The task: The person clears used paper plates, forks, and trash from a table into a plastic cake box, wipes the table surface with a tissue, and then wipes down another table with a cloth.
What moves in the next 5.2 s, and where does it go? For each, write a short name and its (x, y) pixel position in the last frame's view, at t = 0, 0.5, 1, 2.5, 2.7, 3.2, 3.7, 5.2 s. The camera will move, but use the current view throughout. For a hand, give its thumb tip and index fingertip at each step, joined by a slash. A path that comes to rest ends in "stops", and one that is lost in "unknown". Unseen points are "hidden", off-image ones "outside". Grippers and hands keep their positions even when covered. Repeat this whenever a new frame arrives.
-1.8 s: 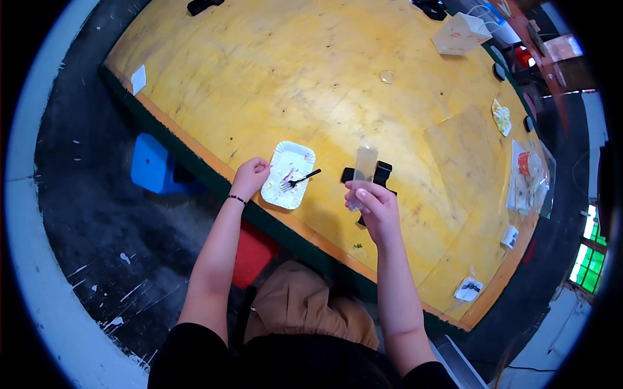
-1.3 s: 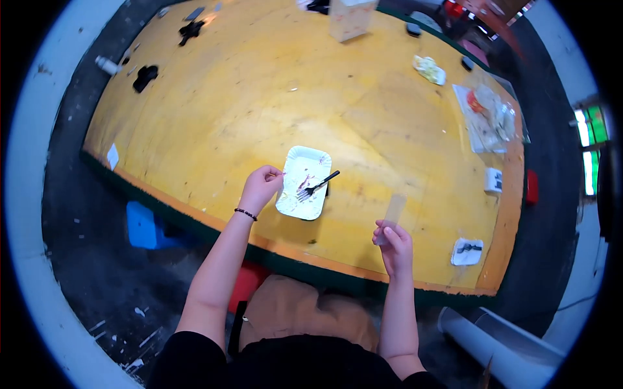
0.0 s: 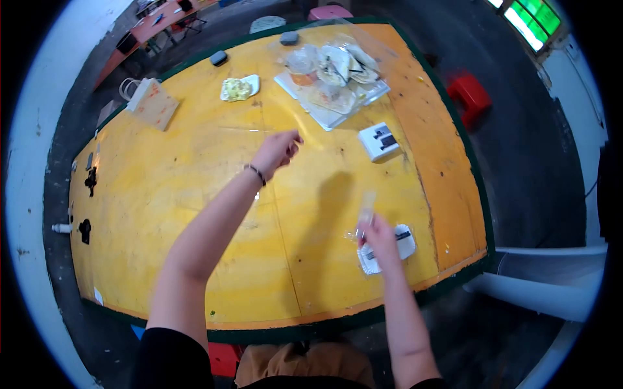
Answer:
white tissue: (98, 297) (98, 297) (98, 297) (115, 291) (128, 316) (199, 353) (217, 312) (193, 319)
left hand: (295, 133)/(299, 144) (229, 283)/(227, 280) (186, 300)/(188, 295) (116, 293)/(114, 289) (137, 315)/(137, 312) (185, 354)/(188, 348) (173, 354)/(175, 350) (173, 345)/(175, 341)
right hand: (362, 222)/(360, 223) (311, 108)/(313, 103) (211, 264)/(210, 250) (130, 314)/(129, 307) (131, 328)/(128, 315) (209, 355)/(210, 349) (220, 315)/(220, 310) (200, 318)/(198, 315)

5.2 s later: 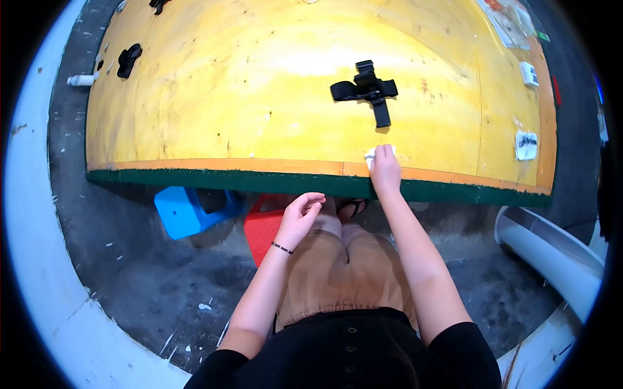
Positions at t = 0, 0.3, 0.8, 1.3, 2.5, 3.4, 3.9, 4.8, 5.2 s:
white tissue: (376, 156) (310, 119) (236, 146) (269, 141) (440, 235) (467, 147) (515, 170) (544, 167) (541, 171)
left hand: (318, 205)/(322, 198) (278, 202)/(281, 194) (244, 211)/(245, 204) (243, 204)/(245, 196) (433, 234)/(436, 228) (436, 141)/(433, 143) (494, 166)/(491, 166) (531, 181)/(529, 181) (534, 173)/(532, 173)
right hand: (377, 158)/(378, 153) (315, 119)/(313, 111) (241, 145)/(234, 144) (276, 147)/(269, 143) (449, 236)/(450, 225) (468, 158)/(471, 152) (514, 180)/(517, 175) (542, 175)/(544, 167) (540, 176)/(542, 171)

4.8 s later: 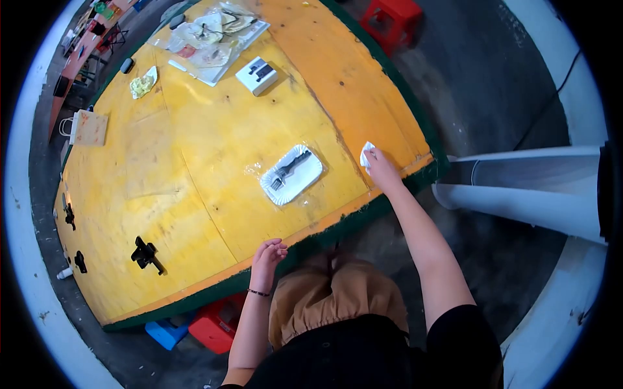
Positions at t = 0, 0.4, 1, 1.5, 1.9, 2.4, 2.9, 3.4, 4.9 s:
white tissue: (367, 155) (367, 161) (469, 147) (540, 129) (525, 78) outside outside outside hidden
left hand: (271, 245)/(279, 240) (279, 227)/(286, 223) (385, 169)/(388, 167) (475, 109)/(476, 111) (451, 72)/(453, 73) (397, 15)/(398, 15) (367, 7)/(366, 9) (365, 11)/(362, 12) (306, 7)/(303, 8)
right hand: (371, 167)/(368, 152) (370, 169)/(370, 160) (469, 148)/(471, 141) (541, 130)/(540, 124) (528, 78)/(525, 73) outside outside outside outside

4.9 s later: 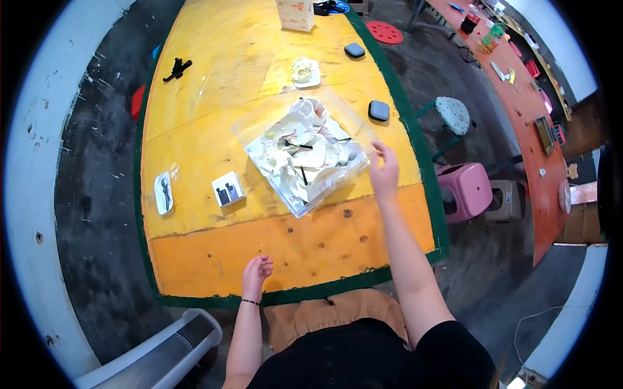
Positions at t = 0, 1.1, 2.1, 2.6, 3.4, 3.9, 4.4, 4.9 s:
clear plastic cake box of trash: (305, 154) (300, 159) (320, 196) stops
clear flat plastic cake box lid: (241, 74) (241, 74) (241, 74) (241, 74) (241, 79) (210, 75) (109, 157) (270, 226)
left hand: (258, 259)/(266, 257) (269, 216)/(274, 217) (269, 231)/(272, 230) (268, 226)/(269, 232) (253, 109)/(250, 108) (183, 78)/(184, 79) (35, 214)/(42, 210) (99, 181)/(112, 191)
right hand: (374, 154)/(375, 145) (366, 170)/(366, 174) (384, 191)/(377, 192) (372, 167)/(364, 170) (389, 186)/(397, 164) (389, 186)/(398, 167) (416, 197)/(425, 178) (393, 238)/(379, 205)

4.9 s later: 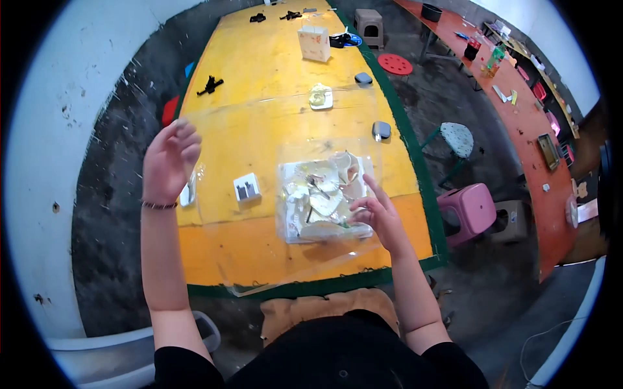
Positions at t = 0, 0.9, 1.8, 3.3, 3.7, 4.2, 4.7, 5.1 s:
clear flat plastic cake box lid: (277, 190) (327, 184) (416, 215) stops
left hand: (172, 119)/(180, 126) (273, 193)/(272, 182) (276, 244)/(280, 243) (346, 287)/(345, 289) (427, 314)/(425, 316) (453, 304)/(450, 307) (479, 264)/(475, 269) (485, 224)/(482, 228)
right hand: (372, 201)/(364, 182) (379, 190)/(380, 183) (401, 225)/(404, 220) (413, 365)/(419, 358) (454, 373)/(459, 369) (464, 375)/(468, 372) (508, 323)/(509, 320) (537, 267)/(537, 263)

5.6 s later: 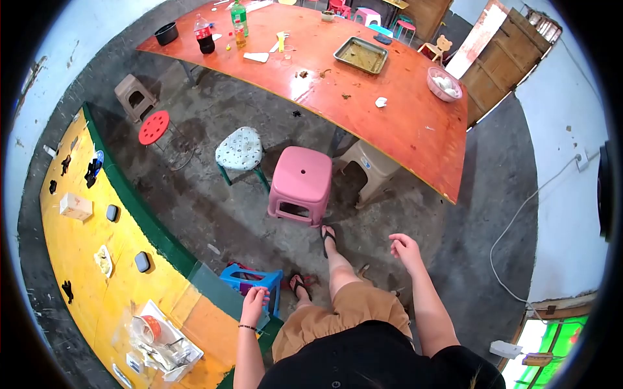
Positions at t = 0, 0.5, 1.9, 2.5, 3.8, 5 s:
dark striped cloth: (383, 39) (383, 39) (383, 39) (383, 39) (383, 39) (405, 52)
left hand: (261, 290)/(267, 290) (323, 210)/(328, 214) (420, 136)/(415, 138) (477, 165)/(477, 169) (449, 92)/(445, 94) (449, 98)/(443, 101)
right hand: (395, 241)/(390, 238) (430, 198)/(426, 198) (478, 240)/(473, 240) (511, 198)/(507, 198) (466, 82)/(464, 82) (412, 57)/(409, 53)

